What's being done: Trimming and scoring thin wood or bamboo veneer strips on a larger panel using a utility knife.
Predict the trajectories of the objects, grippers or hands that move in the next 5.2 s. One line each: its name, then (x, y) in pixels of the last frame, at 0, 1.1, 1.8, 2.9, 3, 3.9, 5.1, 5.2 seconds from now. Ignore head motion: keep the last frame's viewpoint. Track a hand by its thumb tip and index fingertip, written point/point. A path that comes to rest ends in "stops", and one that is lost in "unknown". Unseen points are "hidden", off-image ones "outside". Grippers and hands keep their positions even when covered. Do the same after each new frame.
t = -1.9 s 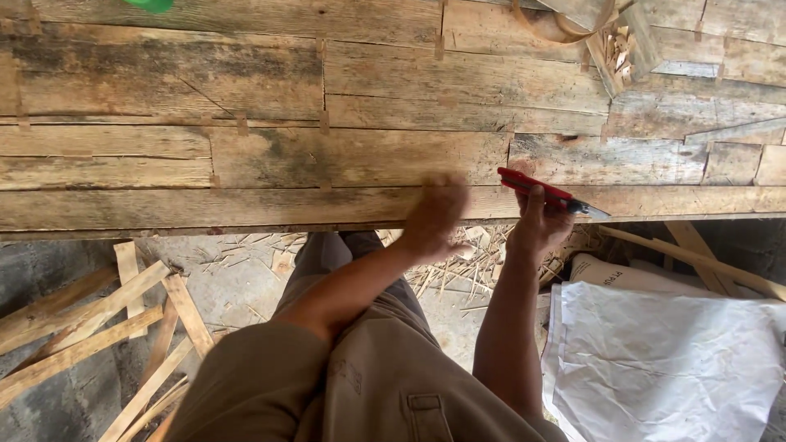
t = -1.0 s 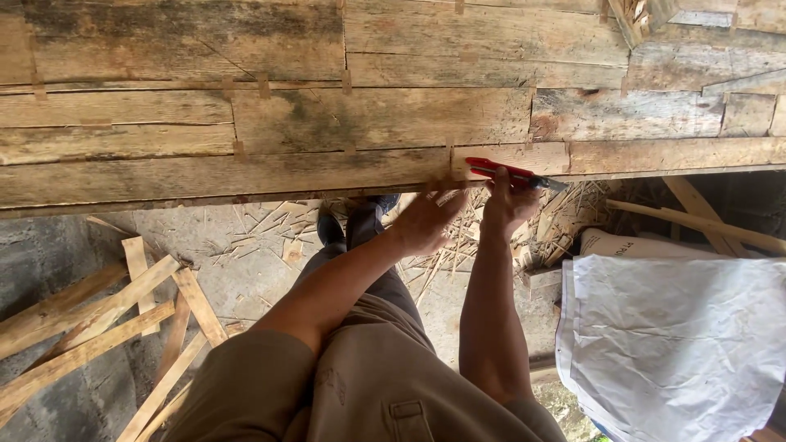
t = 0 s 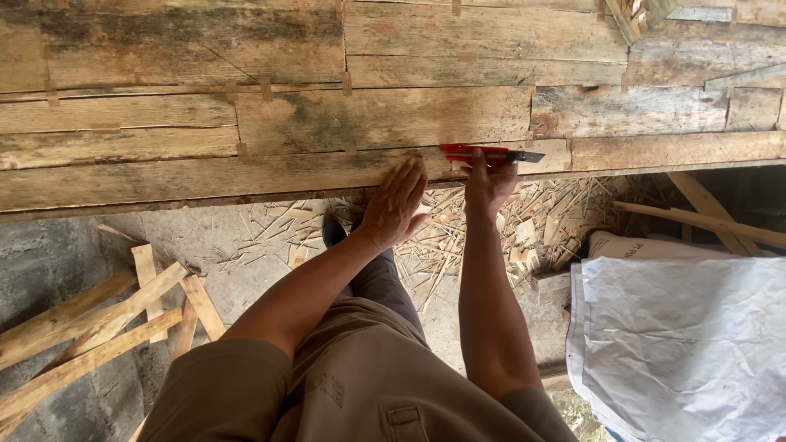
red utility knife: (489, 155) (582, 245) (631, 191) (473, 183) (471, 181) (482, 182) (525, 180) (530, 178)
left hand: (429, 216)/(424, 170) (518, 150)/(495, 84) (543, 223)/(546, 170) (438, 155)/(430, 153) (443, 162)/(434, 150) (443, 169)/(436, 148) (429, 161)/(431, 148) (432, 162)/(431, 150)
right hand: (486, 150)/(496, 149) (570, 239)/(583, 241) (622, 188)/(635, 188) (488, 176)/(471, 176) (490, 175)/(471, 174) (503, 180)/(482, 172) (557, 178)/(527, 173) (557, 174)/(527, 170)

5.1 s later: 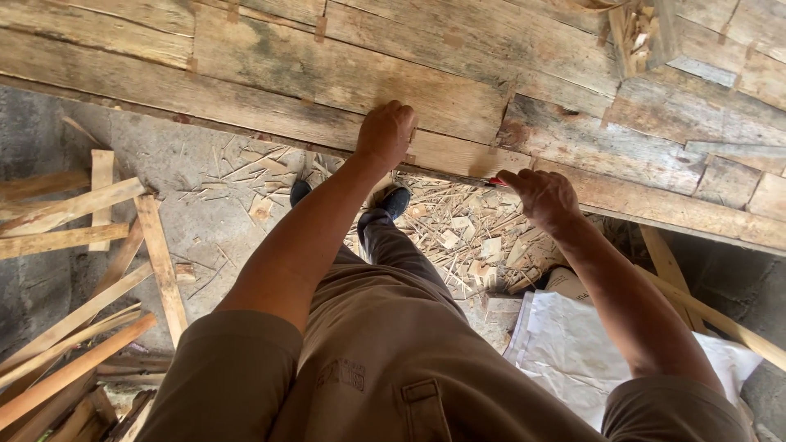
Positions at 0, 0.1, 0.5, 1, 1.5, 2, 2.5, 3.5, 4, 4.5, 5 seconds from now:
red utility knife: (496, 182) (501, 182) (520, 182) (485, 166) (595, 195) (606, 245) (606, 215) (621, 199) (615, 207) (555, 181) (546, 184)
left hand: (402, 134)/(407, 121) (405, 136)/(407, 123) (410, 146)/(406, 131) (418, 173)/(415, 170) (465, 190)/(451, 130) (515, 239)/(545, 190) (539, 181)/(535, 123) (539, 224)/(557, 168) (510, 187)/(510, 172) (465, 183)/(462, 161) (450, 183)/(449, 163)
right hand: (529, 189)/(500, 175) (530, 184)/(500, 173) (528, 189)/(512, 177) (510, 161)/(483, 160) (597, 191)/(598, 186) (613, 245)/(612, 242) (605, 213)/(610, 212) (620, 197)/(625, 196) (611, 201)/(621, 198) (532, 173)/(539, 184) (533, 189)/(542, 190)

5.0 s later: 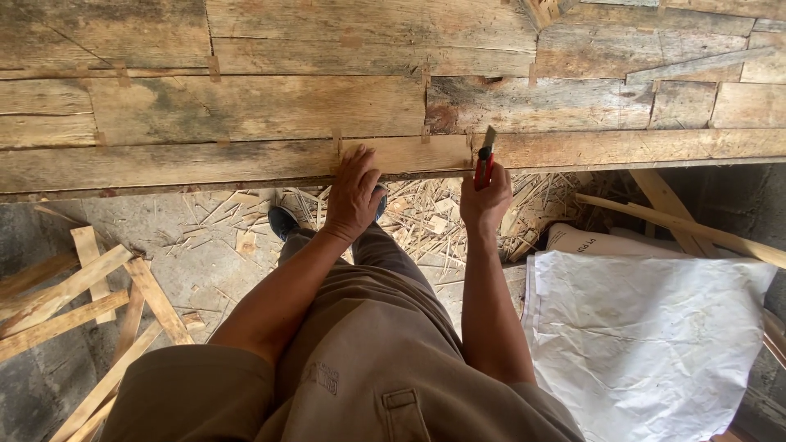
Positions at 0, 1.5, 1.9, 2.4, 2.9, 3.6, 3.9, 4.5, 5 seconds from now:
red utility knife: (484, 166) (531, 215) (545, 177) (564, 142) (556, 146) (502, 109) (495, 104) (486, 105) (476, 106)
left hand: (385, 190)/(376, 172) (432, 174)/(407, 114) (447, 167)/(447, 104) (488, 199)/(514, 145) (463, 84)/(447, 15) (420, 81)/(423, 16) outside (405, 6)/outside (425, 77)/(440, 15)
right hand: (472, 173)/(481, 173) (520, 217)/(516, 224) (548, 174)/(530, 170) (565, 135)/(555, 128) (556, 144)/(547, 136) (502, 102)/(495, 97) (493, 97)/(487, 93) (487, 99)/(482, 96) (476, 99)/(470, 95)

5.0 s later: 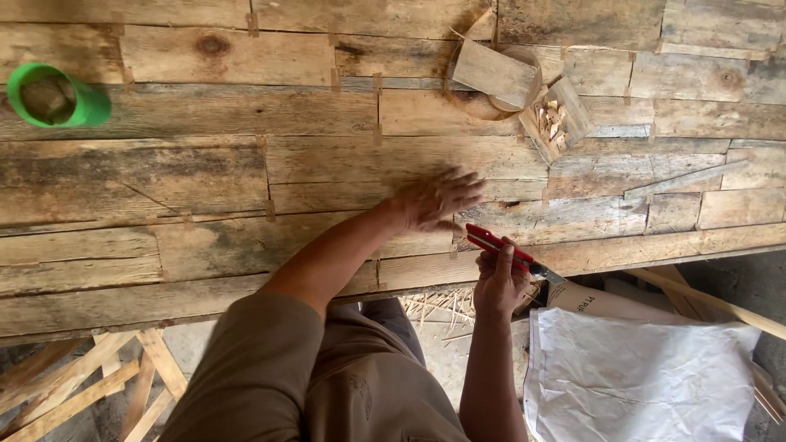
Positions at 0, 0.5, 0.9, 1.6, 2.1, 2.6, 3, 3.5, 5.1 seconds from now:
red utility knife: (510, 250) (505, 248) (506, 248) (509, 260) (517, 287) (550, 279) (601, 274) (615, 190) outside
green plastic cup: (57, 97) (57, 97) (72, 95) (305, 90) (320, 95) stops
rectangular veneer piece: (495, 74) (495, 74) (495, 74) (495, 74) (495, 74) (495, 74) (496, 76) (538, 91) outside
left hand: (463, 220)/(478, 171) (125, 108)/outside (107, 106)/outside (329, 104)/(260, 55) (363, 147)/(317, 110) (487, 230)/(504, 184) (475, 82)/(518, 37) (549, 132)/(538, 63) (469, 167)/(429, 139)
right hand: (511, 247)/(504, 238) (506, 243)/(498, 236) (506, 244)/(497, 238) (509, 255)/(502, 249) (518, 281)/(511, 274) (552, 273)/(544, 267) (600, 267)/(588, 265) (582, 190)/(586, 177) outside

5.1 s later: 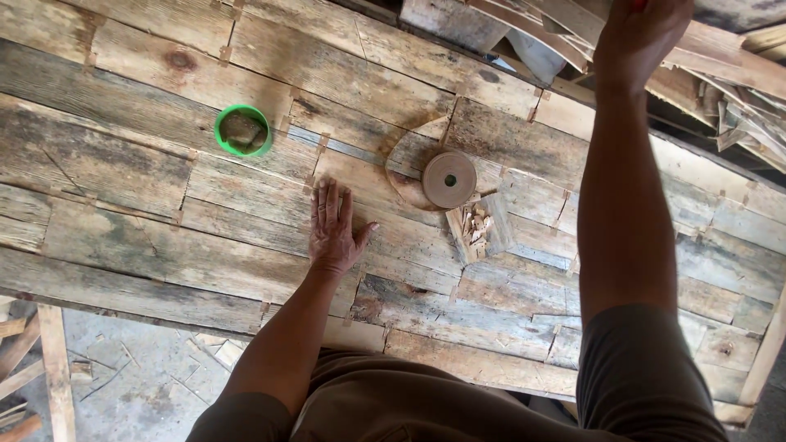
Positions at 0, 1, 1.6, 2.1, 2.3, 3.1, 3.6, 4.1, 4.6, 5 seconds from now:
red utility knife: (639, 5) (529, 216) (523, 219) (413, 209) (357, 205) (389, 256) (459, 344) (455, 279) (422, 125) (431, 108)
brown paper tape roll: (450, 179) (450, 167) (336, 211) (141, 192) (139, 184) (114, 189) stops
clear tray of wood chips: (478, 227) (478, 227) (471, 217) (349, 214) (291, 209) (239, 205) stops
left hand: (376, 222)/(345, 185) (437, 177)/(436, 179) (352, 240)/(341, 209) (181, 209)/(156, 197) (170, 203)/(142, 191) (297, 211)/(267, 166) (420, 251)/(425, 201) (404, 242)/(426, 203) (395, 195)/(395, 144) (391, 189)/(378, 129)
right hand: (625, 11)/outside (510, 222)/(514, 227) (502, 229)/(501, 228) (394, 220)/(396, 223) (340, 218)/(343, 221) (375, 254)/(374, 248) (467, 340)/(454, 322) (452, 265)/(451, 255) (409, 117)/(414, 115) (416, 99)/(419, 99)

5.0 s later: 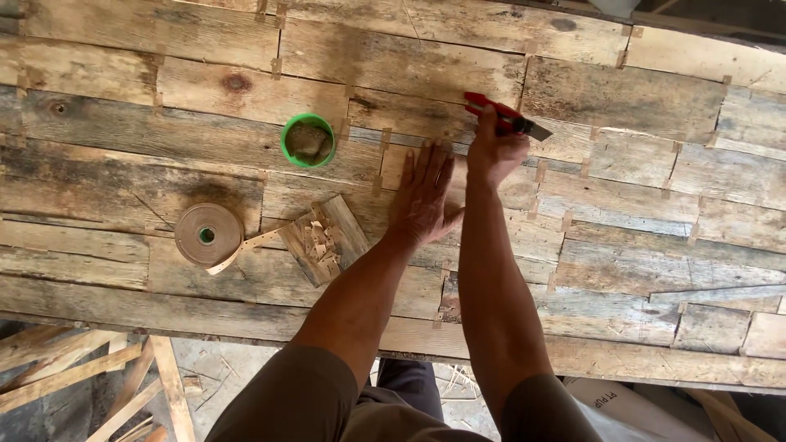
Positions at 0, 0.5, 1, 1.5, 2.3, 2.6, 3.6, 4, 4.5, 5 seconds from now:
red utility knife: (505, 115) (554, 114) (553, 104) (524, 140) (565, 207) (573, 218) (563, 217) (560, 219) (559, 214) (579, 227)
left hand: (465, 212)/(446, 149) (467, 201)/(442, 144) (466, 199)/(442, 143) (464, 201)/(441, 146) (446, 132)/(408, 81) (498, 139)/(471, 75) (563, 153)/(564, 90) (578, 135)/(583, 72) (588, 142)/(611, 95) (570, 135)/(560, 77)
right hand: (487, 107)/(490, 106) (547, 107)/(553, 109) (542, 93)/(547, 96) (520, 135)/(520, 139) (560, 199)/(560, 199) (565, 213)/(564, 211) (556, 209)/(552, 206) (553, 210)/(547, 207) (551, 206)/(547, 201) (573, 220)/(568, 216)

